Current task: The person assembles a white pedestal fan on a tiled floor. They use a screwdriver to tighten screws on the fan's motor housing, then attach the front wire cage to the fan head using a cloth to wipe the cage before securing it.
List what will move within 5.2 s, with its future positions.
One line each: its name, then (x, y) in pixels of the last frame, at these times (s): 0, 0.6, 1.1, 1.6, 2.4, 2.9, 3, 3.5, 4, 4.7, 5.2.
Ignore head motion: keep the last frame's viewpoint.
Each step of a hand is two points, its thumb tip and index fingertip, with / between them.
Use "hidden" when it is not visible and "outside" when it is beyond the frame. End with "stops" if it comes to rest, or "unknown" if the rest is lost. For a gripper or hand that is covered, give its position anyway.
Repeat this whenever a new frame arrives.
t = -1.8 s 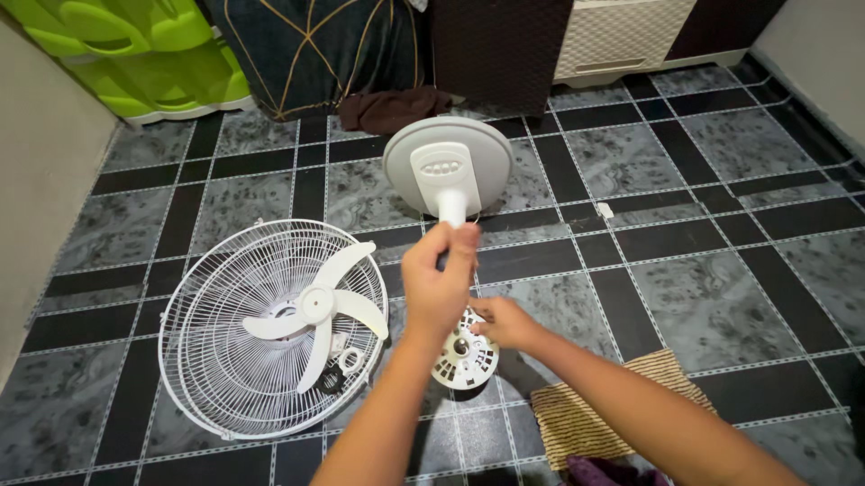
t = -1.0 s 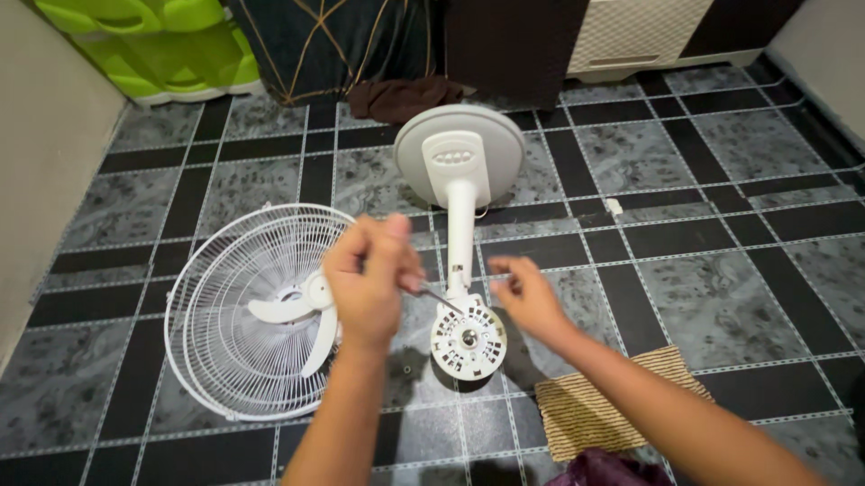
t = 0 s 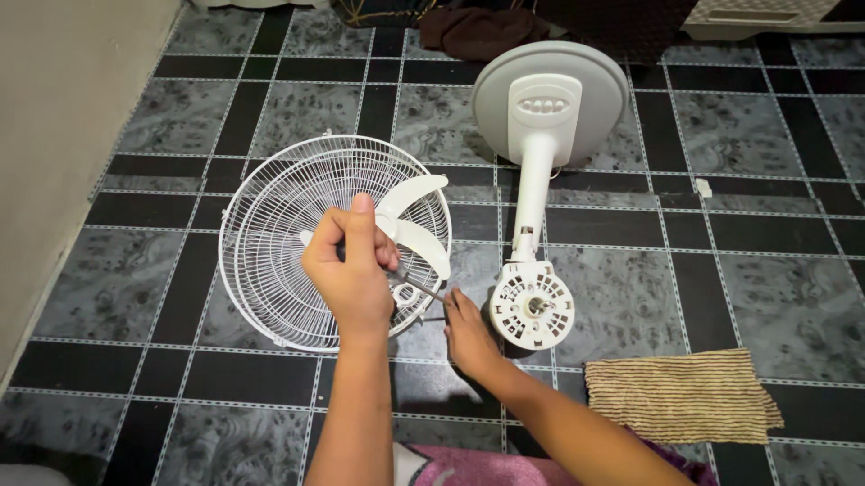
long screwdriver with dark handle: (403, 279) (399, 284) (397, 279) (424, 312) (480, 321) (531, 342) (538, 345) (530, 333) (544, 327) (550, 318) (551, 317)
small metal screw: hidden hidden (446, 357) (494, 329) (510, 330) (512, 330) (512, 330) (517, 327) (524, 330) hidden hidden
left hand: (360, 200)/(369, 242) (358, 206)/(366, 248) (315, 192)/(331, 242) (310, 197)/(332, 266) (422, 228)/(424, 282) (509, 265)/(499, 313) (520, 265)/(508, 313) (495, 247)/(494, 296) (537, 241)/(525, 287) (598, 279)/(570, 315) (600, 274)/(575, 309)
right hand: (453, 333)/(449, 298) (464, 340)/(456, 334) (451, 345)/(452, 338) (501, 340)/(497, 330) (507, 339)/(510, 329) (512, 339)/(516, 329) (513, 338)/(517, 330) (517, 336)/(519, 328) (521, 336)/(527, 326) (522, 341)/(528, 330) (523, 344)/(527, 334)

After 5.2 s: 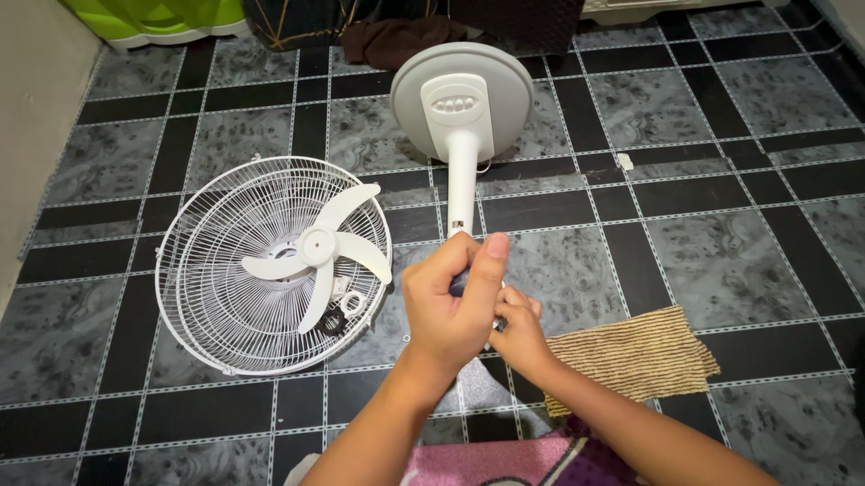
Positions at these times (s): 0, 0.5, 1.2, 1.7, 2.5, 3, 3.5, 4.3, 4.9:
long screwdriver with dark handle: (462, 288) hidden hidden (493, 262) hidden hidden (461, 256) (482, 253) hidden
left hand: (496, 242)/(485, 278) (519, 242)/(531, 216) (552, 235)/(576, 181) (545, 225)/(541, 242) (536, 259)/(532, 285) (511, 232)/(508, 233) (476, 213)/(482, 238) (458, 222)/(474, 220) (536, 288)/(526, 309)
right hand: (480, 327)/(482, 318) (495, 278)/(476, 264) (488, 297)/(475, 253) (467, 282)/(463, 250) (497, 330)/(483, 289) (464, 283)/(462, 262) (466, 276)/(469, 255) (466, 276)/(466, 256) (468, 274)/(471, 264)

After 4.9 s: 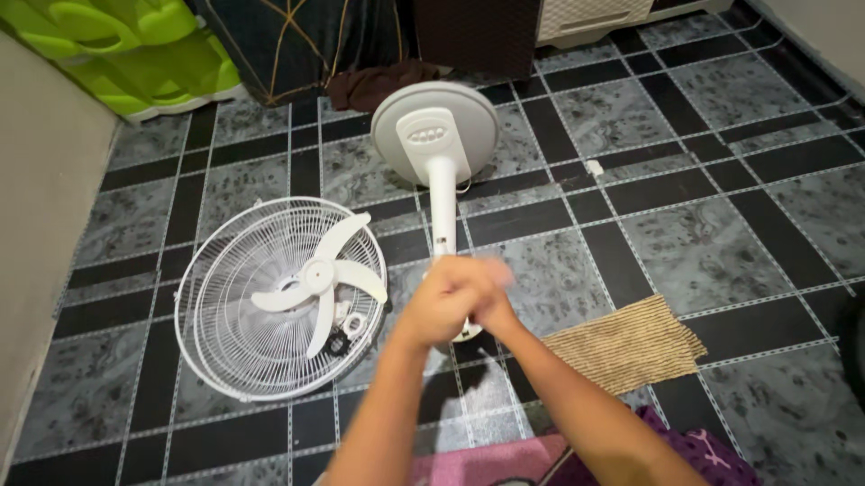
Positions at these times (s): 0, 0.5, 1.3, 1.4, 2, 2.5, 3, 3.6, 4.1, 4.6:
long screwdriver with dark handle: hidden hidden hidden hidden (461, 307) (453, 290) (443, 262) (432, 277) (423, 271) (437, 258)
left hand: (499, 282)/(494, 301) (488, 286)/(468, 311) (465, 222)/(472, 246) (525, 293)/(495, 316) (474, 253)/(475, 265) (461, 237)/(464, 243) (424, 217)/(439, 221) (443, 242)/(452, 251) (423, 238)/(437, 249) (415, 226)/(431, 234)

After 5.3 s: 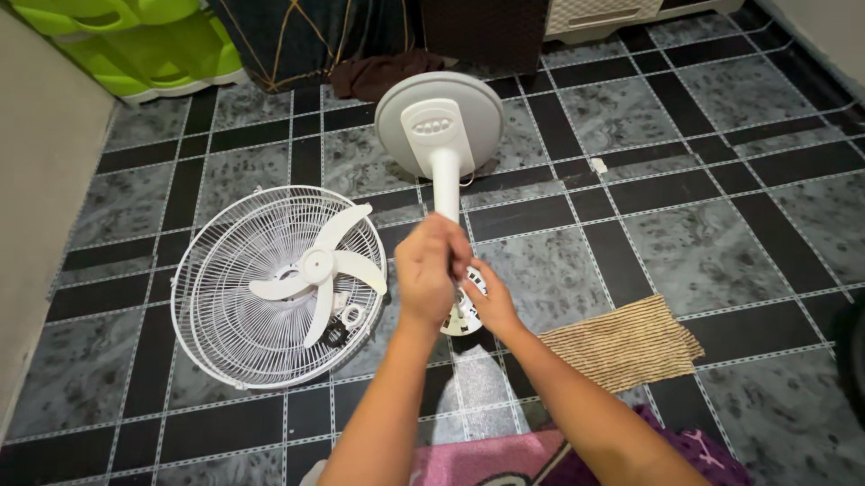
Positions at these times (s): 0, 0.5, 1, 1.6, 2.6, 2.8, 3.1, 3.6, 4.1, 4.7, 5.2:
long screwdriver with dark handle: (451, 267) (443, 257) (364, 242) (429, 279) (435, 270) (411, 320) (383, 382) (399, 327) (424, 245) (407, 252) (291, 233)
white fan stand with base and motor: (446, 192) (445, 193) (447, 195) (448, 190) (454, 188) (458, 182) (461, 176) (462, 177) (451, 183) stops
left hand: (435, 231)/(456, 252) (483, 245)/(474, 262) (392, 211)/(382, 230) (444, 279)/(439, 275) (445, 275)/(445, 272) (454, 279)/(454, 279) (455, 281)/(460, 279) (455, 280)/(453, 279) (458, 244)/(456, 237) (450, 247)/(444, 233) (137, 160)/(186, 169)
right hand: (463, 282)/(466, 261) (465, 285)/(469, 262) (468, 280)/(473, 258) (483, 272)/(479, 264) (511, 261)/(508, 256) (514, 260)/(512, 256) (517, 258)/(516, 254) (517, 259)/(514, 255) (485, 232)/(481, 230) (462, 240)/(456, 240) (467, 239)/(464, 236)

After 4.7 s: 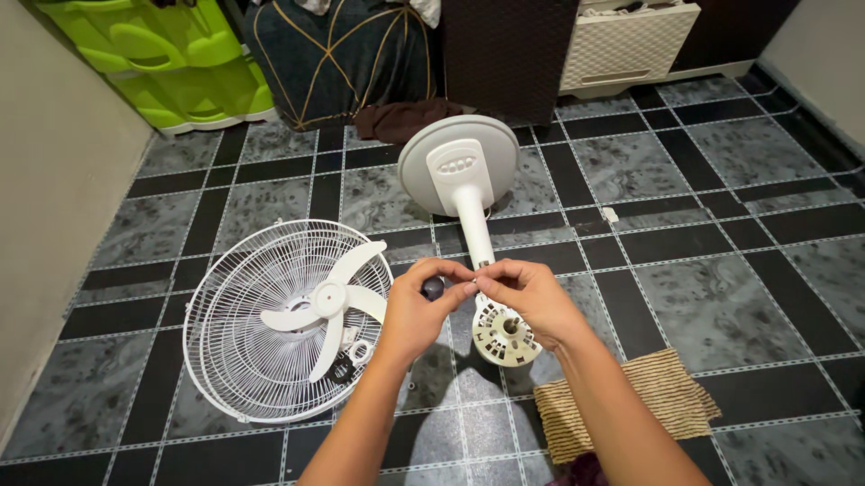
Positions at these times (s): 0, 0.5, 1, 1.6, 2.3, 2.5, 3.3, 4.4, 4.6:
long screwdriver with dark handle: (431, 290) (326, 267) (316, 259) (317, 260) (318, 261) (318, 261) (326, 257) (443, 260) (467, 259)
small metal screw: (474, 281) (485, 276) (481, 280) (478, 278) (477, 277) (477, 277) (485, 277) (484, 334) hidden
left hand: (473, 287)/(467, 274) (198, 195)/(238, 204) (150, 207)/(192, 210) (158, 211)/(195, 216) (160, 215)/(195, 220) (158, 216)/(196, 221) (143, 219)/(199, 215) (468, 233)/(452, 237) (501, 239)/(480, 245)
right hand: (483, 281)/(477, 280) (486, 280)/(484, 277) (485, 281)/(484, 277) (482, 283)/(479, 279) (480, 283)/(477, 277) (481, 281)/(477, 277) (491, 278)/(485, 277) (475, 399)/(483, 337) (482, 391)/(494, 334)

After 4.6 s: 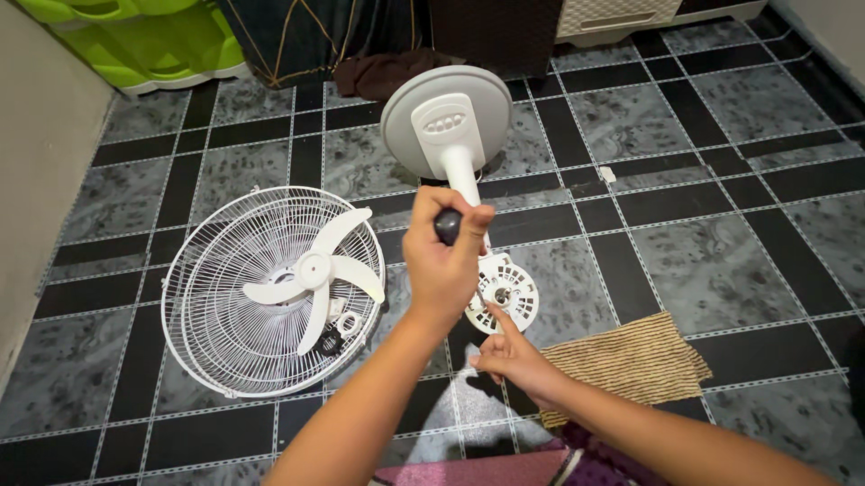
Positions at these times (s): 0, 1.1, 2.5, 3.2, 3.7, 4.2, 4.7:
long screwdriver with dark handle: (450, 231) (508, 236) (502, 256) (488, 240) (476, 226) (464, 265) (461, 229)
left hand: (487, 208)/(464, 215) (547, 234)/(518, 224) (499, 258)/(505, 231) (523, 264)/(552, 224) (503, 213)/(487, 212) (434, 177)/(457, 189) (485, 192)/(491, 210)
right hand: (473, 362)/(485, 304) (497, 306)/(518, 274) (490, 282)/(481, 252) (499, 277)/(494, 243) (494, 317)/(475, 277) (486, 305)/(492, 285) (488, 302)/(494, 285)

